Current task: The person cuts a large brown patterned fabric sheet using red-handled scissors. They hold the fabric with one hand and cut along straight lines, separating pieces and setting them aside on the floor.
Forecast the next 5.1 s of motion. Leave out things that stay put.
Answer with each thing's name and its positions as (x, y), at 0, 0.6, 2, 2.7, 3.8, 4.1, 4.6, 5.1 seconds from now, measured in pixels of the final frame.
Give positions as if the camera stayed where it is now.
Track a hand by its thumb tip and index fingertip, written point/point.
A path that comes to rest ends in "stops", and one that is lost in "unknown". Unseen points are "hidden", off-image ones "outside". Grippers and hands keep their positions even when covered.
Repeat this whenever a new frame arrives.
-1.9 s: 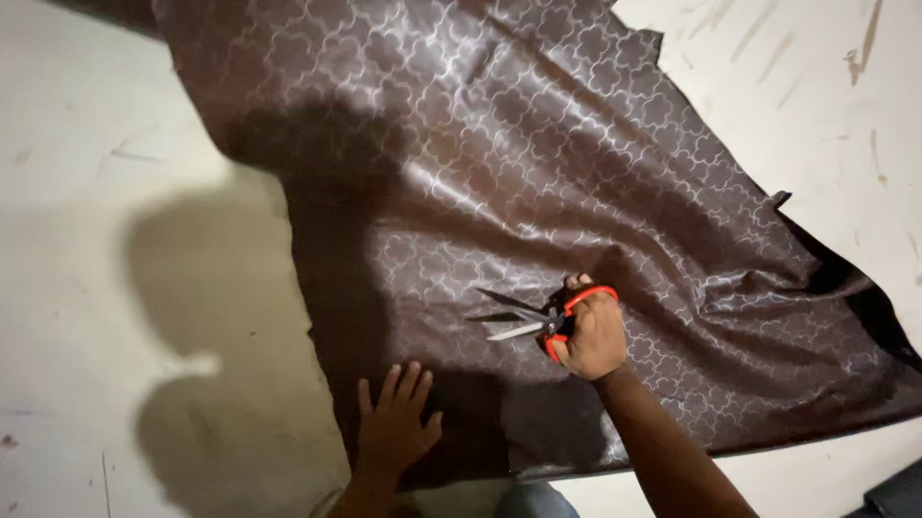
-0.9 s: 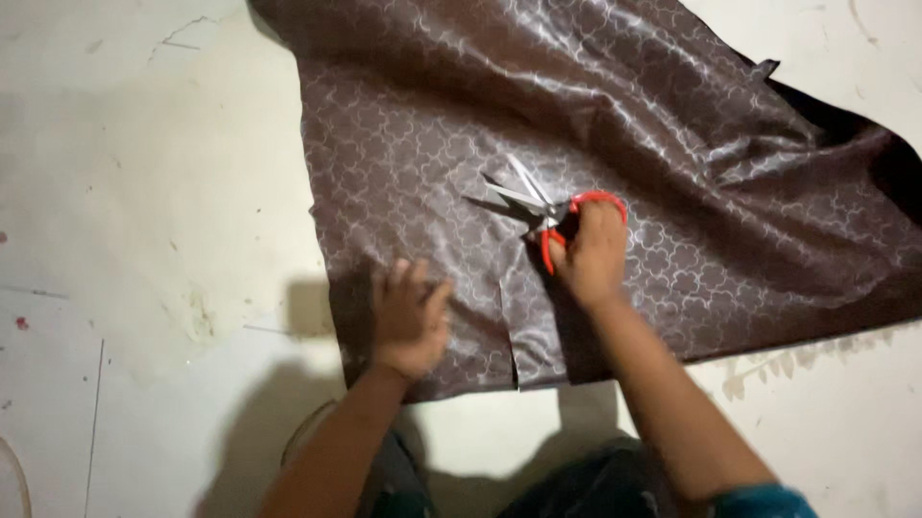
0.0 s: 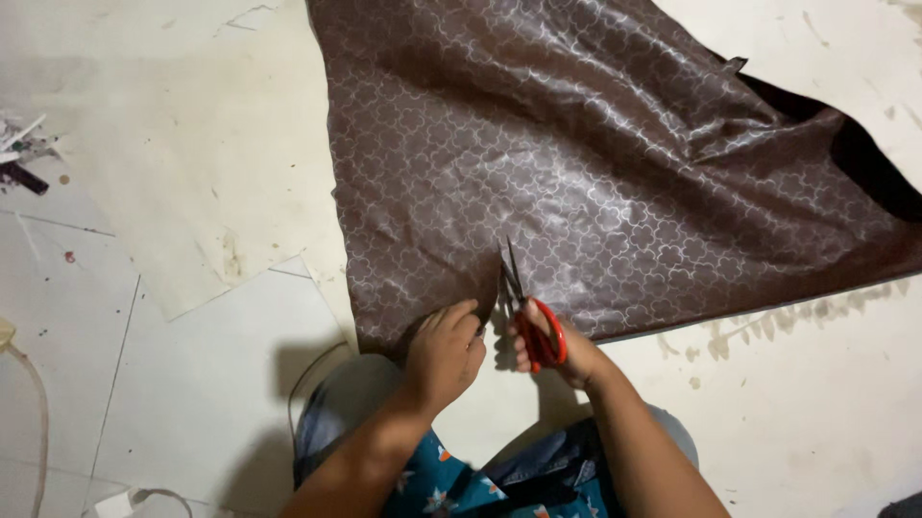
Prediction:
red-handled scissors: (527, 311) (521, 297) (512, 294) (510, 278) (509, 275) (504, 270) (501, 260) (496, 256)
brown patterned fabric sheet: (576, 165) (564, 174) (565, 180) (563, 175) (567, 178) (563, 177) stops
left hand: (477, 337)/(475, 323) (482, 351)/(478, 341) (475, 346)/(472, 339) (477, 352)/(468, 352) (458, 350)/(449, 347) (450, 359)/(444, 355) (440, 372)/(433, 372) (428, 373)/(419, 376)
right hand: (531, 304)/(512, 332) (527, 288)/(508, 316) (514, 282)/(495, 314) (514, 267)/(496, 299) (509, 265)/(494, 297) (500, 260)/(490, 289) (498, 252)/(487, 283) (492, 249)/(486, 277)

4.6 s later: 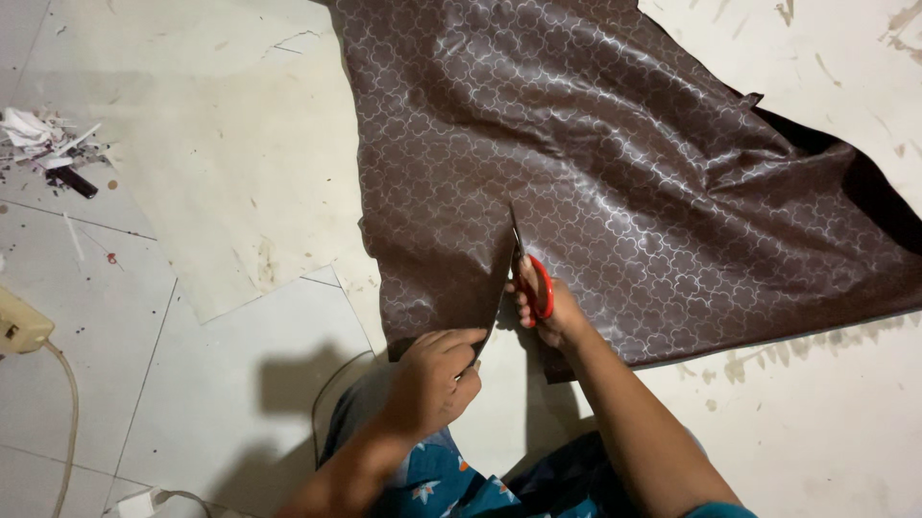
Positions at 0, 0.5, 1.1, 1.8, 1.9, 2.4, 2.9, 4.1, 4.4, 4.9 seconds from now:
red-handled scissors: (527, 268) (523, 263) (523, 245) (519, 238) (520, 239) (520, 286) (519, 275) (520, 278) (521, 277) (509, 269)
left hand: (475, 367)/(467, 367) (463, 368)/(454, 370) (467, 375)/(460, 376) (458, 371)/(446, 370) (443, 353)/(443, 343) (461, 235)/(459, 224) (487, 279)/(491, 284) (477, 283)/(479, 291) (478, 286)/(478, 293) (473, 287)/(479, 281)
right hand: (525, 260)/(513, 289) (519, 257)/(512, 284) (517, 233)/(511, 260) (516, 222)/(507, 254) (516, 226)/(508, 257) (518, 282)/(514, 310) (513, 267)/(505, 293) (520, 270)/(513, 300) (520, 270)/(514, 299) (509, 263)/(496, 291)

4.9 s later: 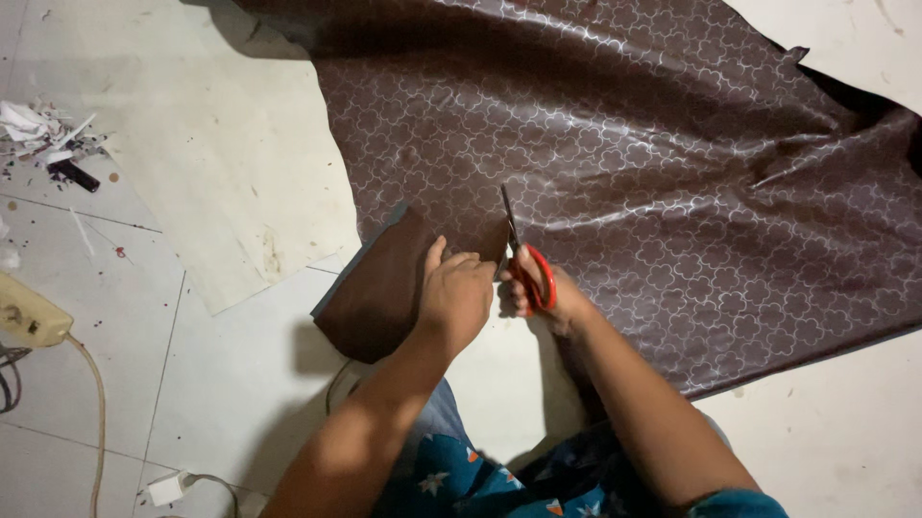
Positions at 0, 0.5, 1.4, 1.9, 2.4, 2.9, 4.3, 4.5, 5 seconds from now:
red-handled scissors: (523, 256) (528, 249) (526, 252) (519, 231) (526, 227) (543, 215) (508, 228) (503, 230) (495, 232)
left hand: (485, 278)/(490, 271) (486, 280)/(490, 268) (484, 285)/(487, 272) (476, 286)/(475, 274) (476, 291)/(476, 281) (472, 297)/(470, 284) (470, 305)/(465, 291) (470, 308)/(466, 294) (473, 312)/(471, 299)
right hand: (523, 250)/(509, 280) (532, 233)/(516, 273) (521, 249)/(515, 279) (519, 218)/(506, 256) (527, 218)/(520, 254) (539, 211)/(546, 240) (512, 211)/(493, 250) (503, 215)/(492, 248) (491, 224)/(484, 260)

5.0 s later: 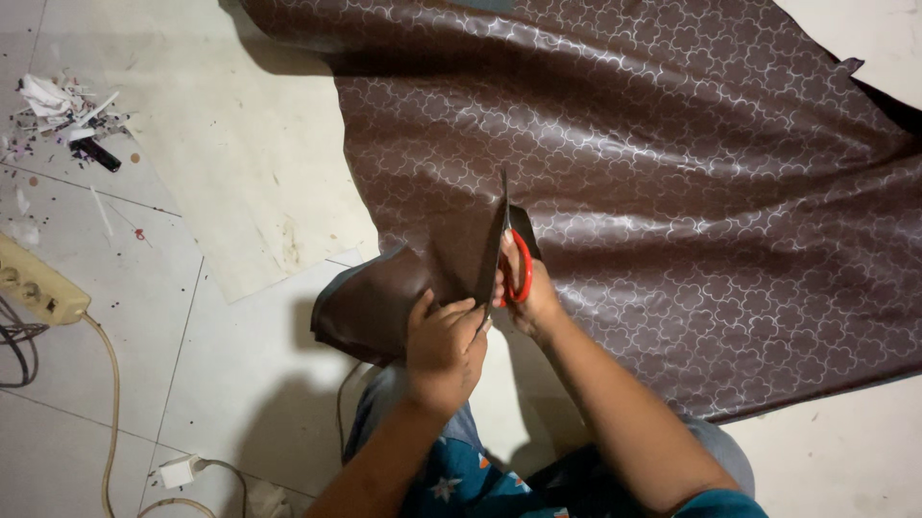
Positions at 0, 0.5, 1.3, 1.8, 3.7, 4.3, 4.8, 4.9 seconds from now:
red-handled scissors: (511, 242) (510, 235) (517, 234) (509, 236) outside (562, 325) (567, 331) (559, 325)
brown patterned fabric sheet: (627, 184) (622, 184) (618, 185) (616, 179) (624, 206) (595, 223) (595, 227) (589, 228)
left hand: (485, 325)/(484, 311) (471, 327)/(470, 315) (456, 333)/(456, 314) (372, 206)/(356, 160) (471, 365)/(482, 323) (507, 365)/(513, 320) (484, 361)/(503, 343) (481, 365)/(502, 342)
right hand: (508, 234)/(499, 269) (510, 220)/(492, 254) (515, 225)/(506, 260) (503, 226)/(498, 258) outside (562, 320)/(557, 340) (562, 325)/(562, 351) (557, 320)/(555, 342)

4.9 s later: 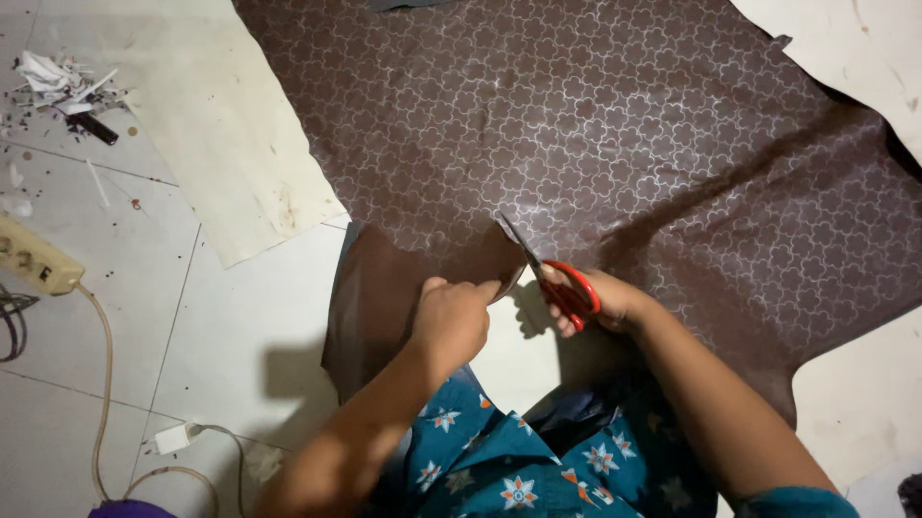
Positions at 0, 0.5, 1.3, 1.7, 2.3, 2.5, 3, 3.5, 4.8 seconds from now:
red-handled scissors: (549, 276) (519, 247) (515, 246) (516, 246) (507, 247) (511, 240) (531, 235) (526, 221) (538, 225)
brown patterned fabric sheet: (576, 173) (574, 176) (571, 175) (572, 173) (571, 170) (574, 166) (580, 164) (596, 147) (602, 59)
left hand: (480, 308)/(498, 287) (473, 313)/(494, 289) (469, 311)/(490, 283) (467, 314)/(487, 285) (460, 317)/(479, 286) (455, 321)/(477, 288) (452, 331)/(473, 296) (462, 323)/(473, 292) (449, 308)/(470, 278)
right hand: (547, 269)/(546, 295) (520, 242)/(516, 263) (519, 234)/(507, 267) (515, 239)/(511, 260) (508, 237)/(499, 266) (511, 227)/(504, 263) (527, 231)/(526, 260) (531, 210)/(513, 248) (547, 209)/(517, 251)

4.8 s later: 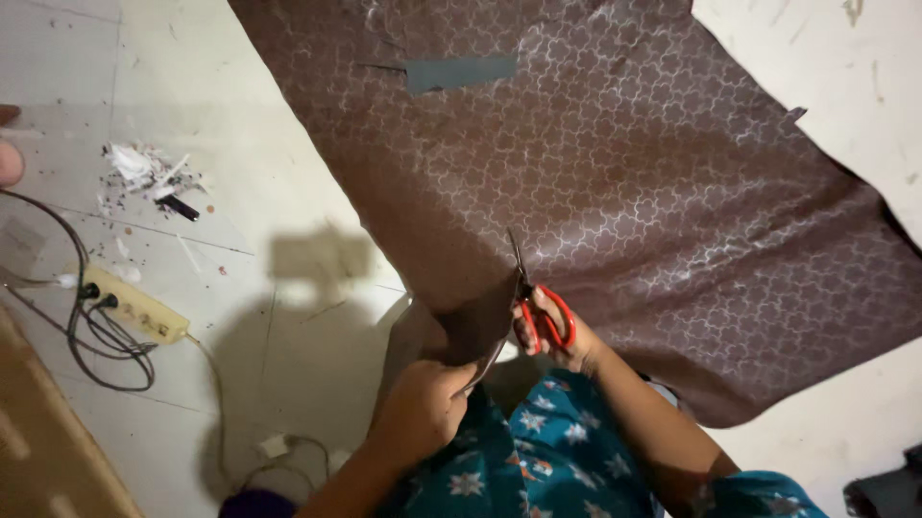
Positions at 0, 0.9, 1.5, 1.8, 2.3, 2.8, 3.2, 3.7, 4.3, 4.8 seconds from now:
red-handled scissors: (533, 299) (535, 294) (556, 290) (552, 293) (542, 281) (533, 264) (531, 262) (518, 250) stops
brown patterned fabric sheet: (576, 209) (569, 254) (588, 248) (590, 255) (592, 256) (593, 246) (597, 246) (593, 238) (592, 221) (594, 198)
left hand: (466, 393)/(480, 369) (464, 400)/(470, 378) (474, 415)/(478, 392) (478, 419)/(486, 393) (478, 430)/(487, 398) (476, 430)/(481, 399) (473, 431)/(477, 404) (470, 433)/(473, 402) (487, 274)/(460, 223) (483, 268)/(482, 241)
right hand: (539, 290)/(518, 316) (540, 283)/(518, 308) (552, 284)/(549, 311) (551, 289)/(548, 313) (541, 282)/(538, 301) (530, 261)/(530, 286) (531, 265)/(530, 284) (511, 243)/(512, 273) (520, 238)/(518, 261) (520, 238)/(511, 269)

